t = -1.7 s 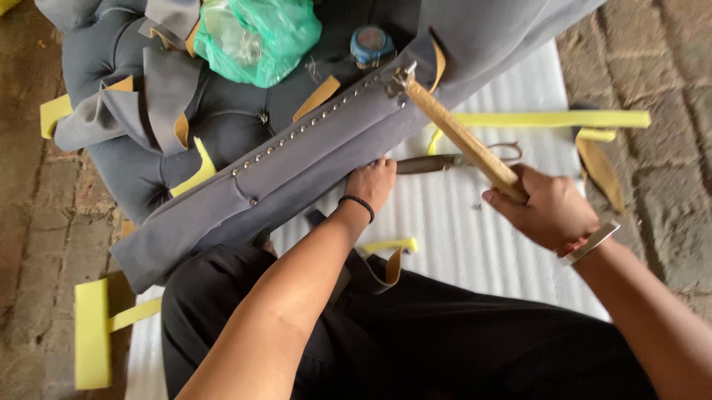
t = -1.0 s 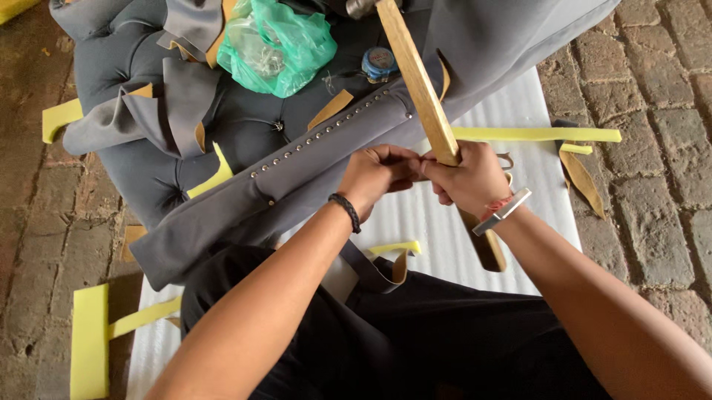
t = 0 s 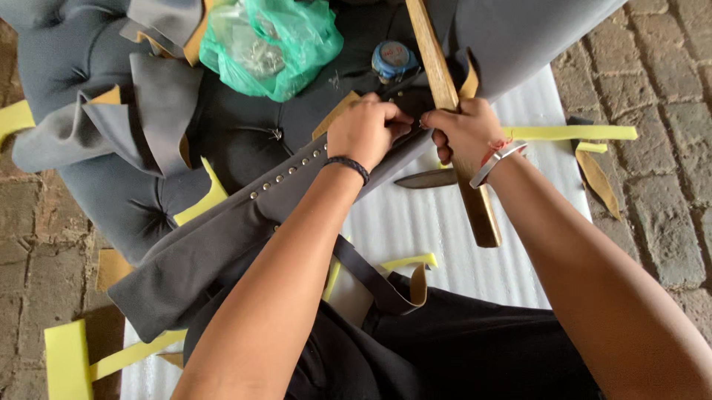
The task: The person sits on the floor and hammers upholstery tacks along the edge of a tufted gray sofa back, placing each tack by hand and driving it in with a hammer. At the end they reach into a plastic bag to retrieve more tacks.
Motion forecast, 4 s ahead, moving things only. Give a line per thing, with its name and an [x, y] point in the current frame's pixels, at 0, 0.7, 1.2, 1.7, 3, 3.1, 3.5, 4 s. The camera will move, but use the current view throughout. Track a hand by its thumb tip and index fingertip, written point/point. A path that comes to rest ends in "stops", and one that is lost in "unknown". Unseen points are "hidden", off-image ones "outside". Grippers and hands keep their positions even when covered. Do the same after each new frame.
wooden-handled claw hammer: [445, 100] [444, 102] [506, 153] [491, 178] [499, 170] stops
left hand: [405, 127]/[407, 123] [420, 126]/[416, 117] [414, 125]/[406, 121] [405, 126]/[397, 119] [407, 120]/[404, 120] [406, 116]/[400, 116] [406, 121]/[405, 119] [404, 119]/[401, 109]
right hand: [425, 117]/[431, 127] [424, 119]/[427, 126] [527, 182]/[518, 198] [515, 203]/[527, 224] [516, 202]/[523, 213] stops

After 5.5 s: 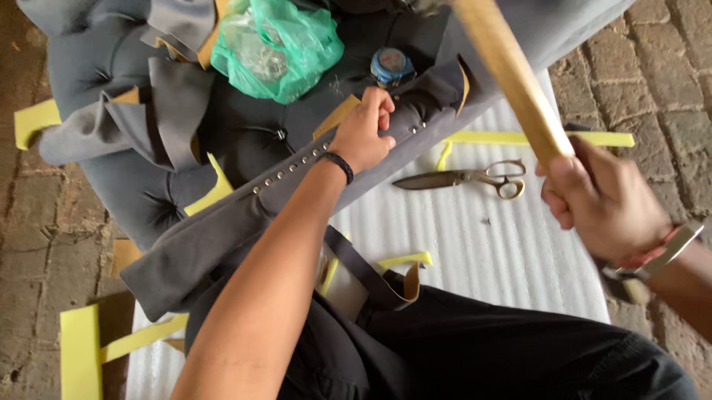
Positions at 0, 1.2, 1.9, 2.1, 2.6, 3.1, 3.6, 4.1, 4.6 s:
wooden-handled claw hammer: [540, 124] [460, 147] [474, 124] [460, 104] [446, 105] [435, 108] [492, 174] [480, 187] [490, 182]
silver upholstery tack: hidden [343, 129] hidden hidden hidden hidden [405, 133] [395, 133] [403, 135]
left hand: [391, 141]/[386, 108] [339, 133]/[342, 125] [405, 141]/[413, 137] [401, 138]/[402, 136] [408, 141]/[407, 134] [413, 137]/[410, 127] [399, 139]/[396, 130] [389, 141]/[382, 129] [400, 144]/[396, 133]
right hand: [523, 166]/[537, 196] [434, 180]/[434, 184] [437, 151]/[442, 156] [429, 130]/[436, 136] [420, 125]/[424, 134] [411, 129]/[420, 140] [515, 197]/[526, 211] [497, 208]/[514, 221] [509, 209]/[517, 224]

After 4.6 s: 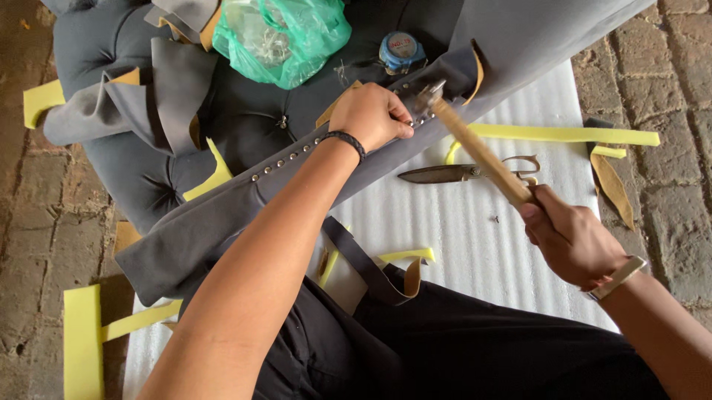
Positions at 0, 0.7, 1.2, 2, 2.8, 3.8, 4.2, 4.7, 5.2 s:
wooden-handled claw hammer: [501, 178] [498, 178] [498, 180] [492, 184] [553, 176] [515, 179] [531, 140] [436, 193] [409, 222]
left hand: [408, 134]/[404, 122] [407, 132]/[404, 122] [405, 130]/[404, 121] [388, 139]/[378, 113] [386, 147]/[378, 120] [387, 144]/[380, 118] [383, 128]/[371, 114] [312, 167]/[306, 153] [286, 122]/[283, 109]
right hand: [519, 207]/[527, 223] [515, 206]/[521, 220] [515, 205]/[522, 222] [512, 204]/[517, 218] [551, 196]/[552, 205] [532, 197]/[536, 220] [526, 185]/[551, 168] [410, 205]/[425, 176] [391, 255]/[388, 233]

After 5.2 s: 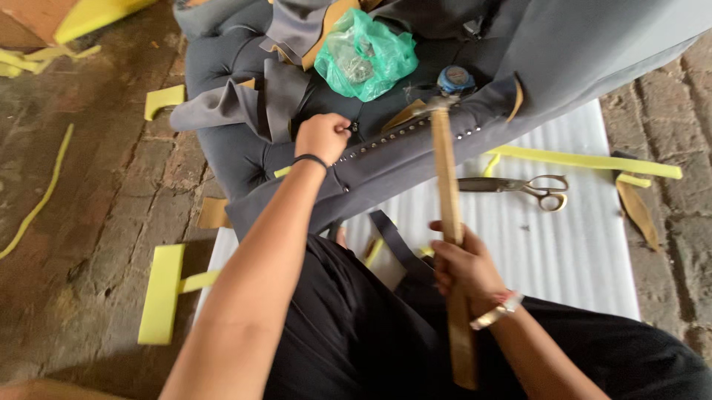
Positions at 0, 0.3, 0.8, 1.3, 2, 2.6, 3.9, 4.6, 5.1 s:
wooden-handled claw hammer: [451, 217] [471, 206] [498, 143] [495, 156] [481, 128] [485, 144] [493, 225] [493, 231] [504, 227]
silver upholstery tack: hidden hidden [456, 180] [456, 174] [456, 159] [455, 147] [452, 145] hidden hidden
left hand: [351, 132]/[350, 122] [359, 134]/[359, 128] [444, 175]/[458, 167] [452, 172]/[453, 167] [444, 150]/[446, 143] [452, 150]/[451, 145] [448, 147]/[449, 144] [442, 151]/[440, 133] [396, 253]/[399, 241]
right hand: [434, 242]/[430, 227] [450, 238]/[443, 225] [464, 178]/[458, 180] [465, 174]/[462, 179] [464, 146]/[466, 152] [475, 161]/[469, 153] [486, 243]/[479, 244] [484, 249]/[479, 253] [476, 247]/[480, 240]

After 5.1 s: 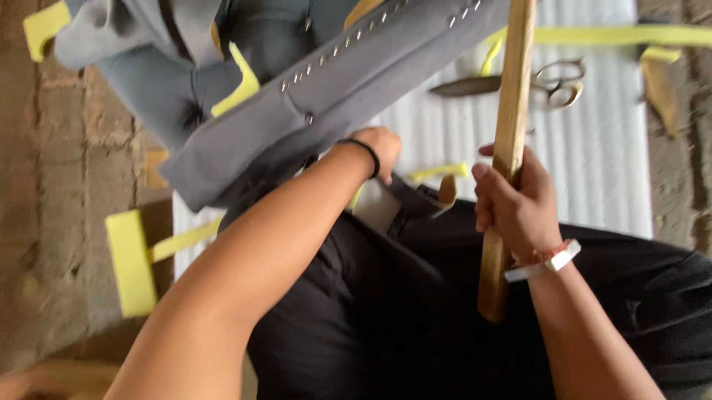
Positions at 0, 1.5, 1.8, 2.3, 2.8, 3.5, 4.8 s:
wooden-handled claw hammer: [511, 139] [489, 1] [485, 4] [479, 7] [501, 111] [499, 150] [518, 131]
left hand: [384, 181]/[387, 167] [429, 43]/[424, 41] [438, 47]/[433, 42] [441, 44]/[438, 30] [451, 41]/[446, 31] [448, 45]/[438, 29] [424, 50]/[419, 15]
right hand: [477, 168]/[482, 158] [462, 27]/[462, 39] [461, 25]/[461, 36] [458, 34]/[458, 43] [499, 130]/[488, 127] [492, 165]/[493, 184] [506, 156]/[507, 151]

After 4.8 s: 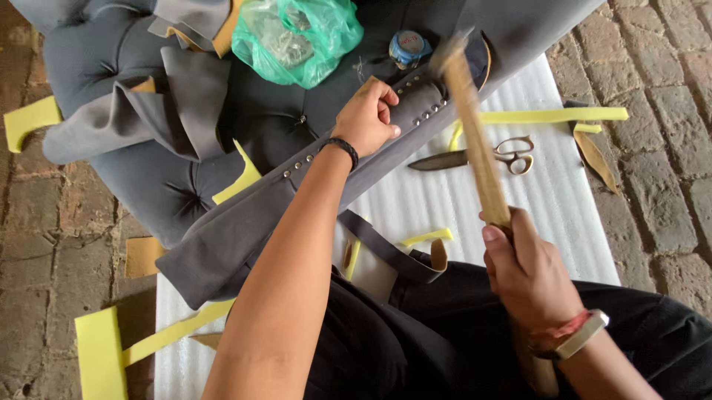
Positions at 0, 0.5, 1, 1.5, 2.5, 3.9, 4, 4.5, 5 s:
wooden-handled claw hammer: [493, 200] [504, 211] [471, 184] [466, 194] [459, 110] [429, 98] [427, 99] [475, 204] [465, 221]
silver upholstery tack: hidden hidden hidden hidden [425, 138] [409, 126] stops
left hand: [398, 132]/[391, 105] [396, 128]/[390, 102] [296, 133]/[288, 118] [303, 126]/[301, 118] [417, 138]/[421, 137] [406, 133]/[404, 122] [409, 136]/[405, 125] [400, 131]/[398, 128] [403, 131]/[396, 126]
right hand: [487, 223]/[486, 217] [488, 217]/[490, 235] [448, 220]/[449, 208] [443, 228]/[441, 218] [434, 133]/[429, 137] [419, 123]/[421, 129] [415, 121]/[418, 130] [477, 230]/[463, 221] [466, 240]/[463, 243]

